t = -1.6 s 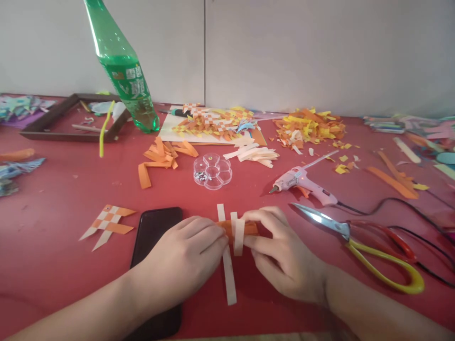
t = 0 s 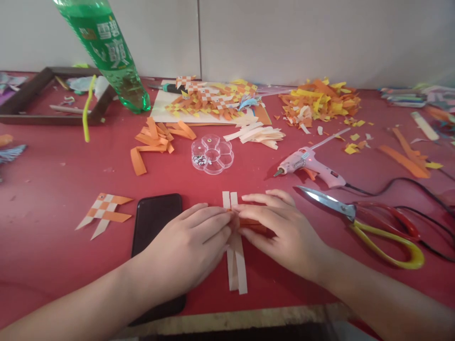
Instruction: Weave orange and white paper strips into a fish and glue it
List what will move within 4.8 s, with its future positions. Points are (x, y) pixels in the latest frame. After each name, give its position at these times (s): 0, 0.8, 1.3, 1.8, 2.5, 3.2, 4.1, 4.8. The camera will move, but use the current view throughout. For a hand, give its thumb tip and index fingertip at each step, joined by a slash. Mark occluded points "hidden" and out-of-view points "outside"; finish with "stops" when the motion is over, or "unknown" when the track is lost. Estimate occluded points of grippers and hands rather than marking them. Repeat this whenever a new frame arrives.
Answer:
pink hot glue gun: (308, 162) (308, 162) (308, 162) (308, 162) (309, 149) hidden (278, 195) (278, 195)
left hand: (225, 240)/(233, 230) (228, 238)/(233, 233) (229, 238)/(233, 232) (222, 239)/(229, 233) (224, 240)/(229, 231) (230, 253)/(232, 229) (233, 258)/(227, 233) (234, 260)/(229, 230)
right hand: (245, 222)/(236, 214) (244, 226)/(234, 220) (246, 226)/(237, 225) (265, 218)/(250, 212) (313, 169)/(314, 158) unknown

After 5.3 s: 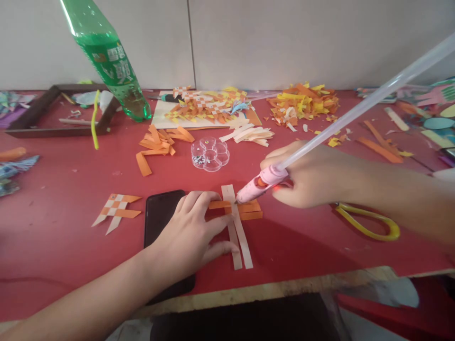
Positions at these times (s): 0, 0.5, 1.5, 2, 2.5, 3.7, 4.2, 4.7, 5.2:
pink hot glue gun: (266, 181) (278, 153) (285, 158) (285, 158) (285, 158) (285, 158) (288, 149) (304, 173) (281, 197)
left hand: (235, 244)/(231, 220) (236, 246)/(232, 219) (234, 245)/(232, 217) (233, 238)/(234, 218) (232, 238)/(234, 221) (234, 248)/(233, 218) (202, 219)/(219, 219) (211, 218)/(226, 220) (218, 221)/(230, 217)
right hand: (280, 182)/(282, 190) (288, 164)/(286, 158) (248, 213)/(239, 206) (245, 217)/(236, 207) (246, 214)/(233, 206) (299, 161)/(295, 155) (293, 158)/(296, 157) (306, 184)/(305, 189) (294, 202)/(293, 205)

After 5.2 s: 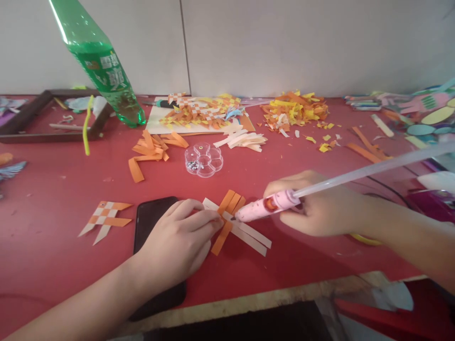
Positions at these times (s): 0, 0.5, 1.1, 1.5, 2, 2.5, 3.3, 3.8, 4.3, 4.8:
pink hot glue gun: (272, 205) (269, 205) (266, 206) (262, 205) (261, 203) stops
right hand: (286, 208)/(285, 212) (282, 208)/(294, 208) (285, 206)/(292, 210) (281, 206)/(287, 212) (281, 207)/(290, 208) (280, 206)/(288, 207) (278, 203)/(287, 207) (282, 204)/(290, 208) (279, 202)/(290, 208) (278, 201)/(288, 209)

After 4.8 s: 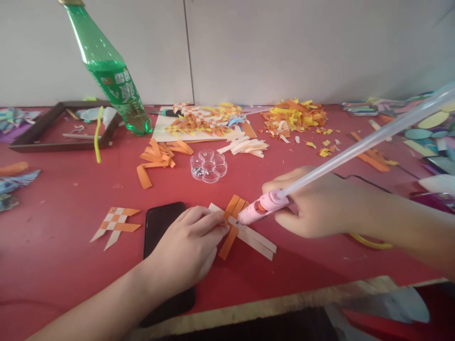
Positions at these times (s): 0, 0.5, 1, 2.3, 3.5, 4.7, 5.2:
pink hot glue gun: (265, 206) (263, 209) hidden (281, 169) stops
woven orange and white paper strips: (233, 223) (233, 224) (237, 225) (234, 204) (233, 202) (236, 205) (237, 203)
left hand: (215, 234)/(229, 230) (214, 235)/(229, 230) (210, 230)/(230, 218) (229, 205)/(220, 206) (232, 205)/(218, 190) (237, 216)/(219, 175) (241, 209)/(210, 178)
right hand: (283, 206)/(293, 213) (282, 207)/(283, 216) unknown

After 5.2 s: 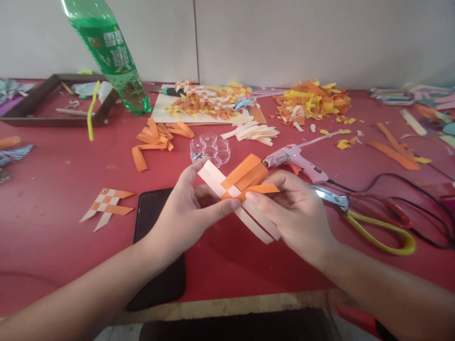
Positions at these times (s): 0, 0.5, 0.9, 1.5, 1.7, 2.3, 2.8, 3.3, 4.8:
woven orange and white paper strips: (237, 191) (236, 188) (234, 194) (226, 188) (225, 186) (226, 186) (225, 190) (221, 200) (220, 199)
white paper strip: hidden hidden hidden hidden hidden (236, 128) (280, 115) (252, 205) (248, 207)
left hand: (241, 198)/(210, 163) (240, 197)/(216, 164) (239, 202)/(223, 170) (228, 186)/(225, 181) (226, 183)/(225, 180) (226, 185)/(225, 183) (226, 190)/(215, 184) (205, 196)/(204, 181) (240, 258)/(259, 250)
right hand: (248, 194)/(261, 197) (252, 189)/(269, 177) (254, 188)/(266, 175) (242, 131)/(238, 133) (233, 134)/(225, 132) (237, 116)/(230, 120) (270, 112)/(280, 97) (262, 208)/(253, 206) (254, 210)/(249, 210)

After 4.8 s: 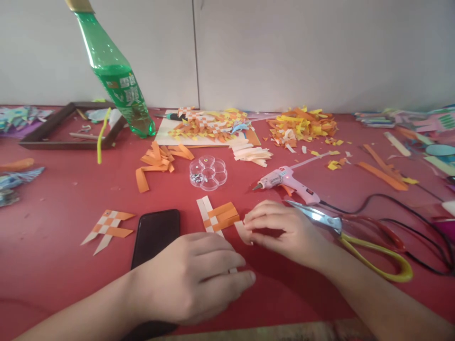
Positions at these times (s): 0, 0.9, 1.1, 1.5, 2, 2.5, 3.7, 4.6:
woven orange and white paper strips: (217, 222) (216, 226) (217, 225) (220, 234) (225, 238) (225, 243) stops
white paper strip: (243, 232) (244, 227) (250, 242) (254, 241) (254, 231) (239, 208) stops
left hand: (235, 287)/(253, 278) (226, 261)/(223, 237) (223, 252)/(223, 239) (231, 280)/(228, 252) (236, 315)/(230, 260) (240, 310)/(227, 264) (228, 279)/(231, 266) (225, 265)/(230, 262)
right hand: (250, 234)/(245, 234) (248, 235)/(245, 239) (247, 236)/(247, 232) (254, 227)/(242, 230) (252, 226)/(241, 222) (241, 229)/(237, 224) (238, 249)/(228, 240) (243, 246)/(229, 241)

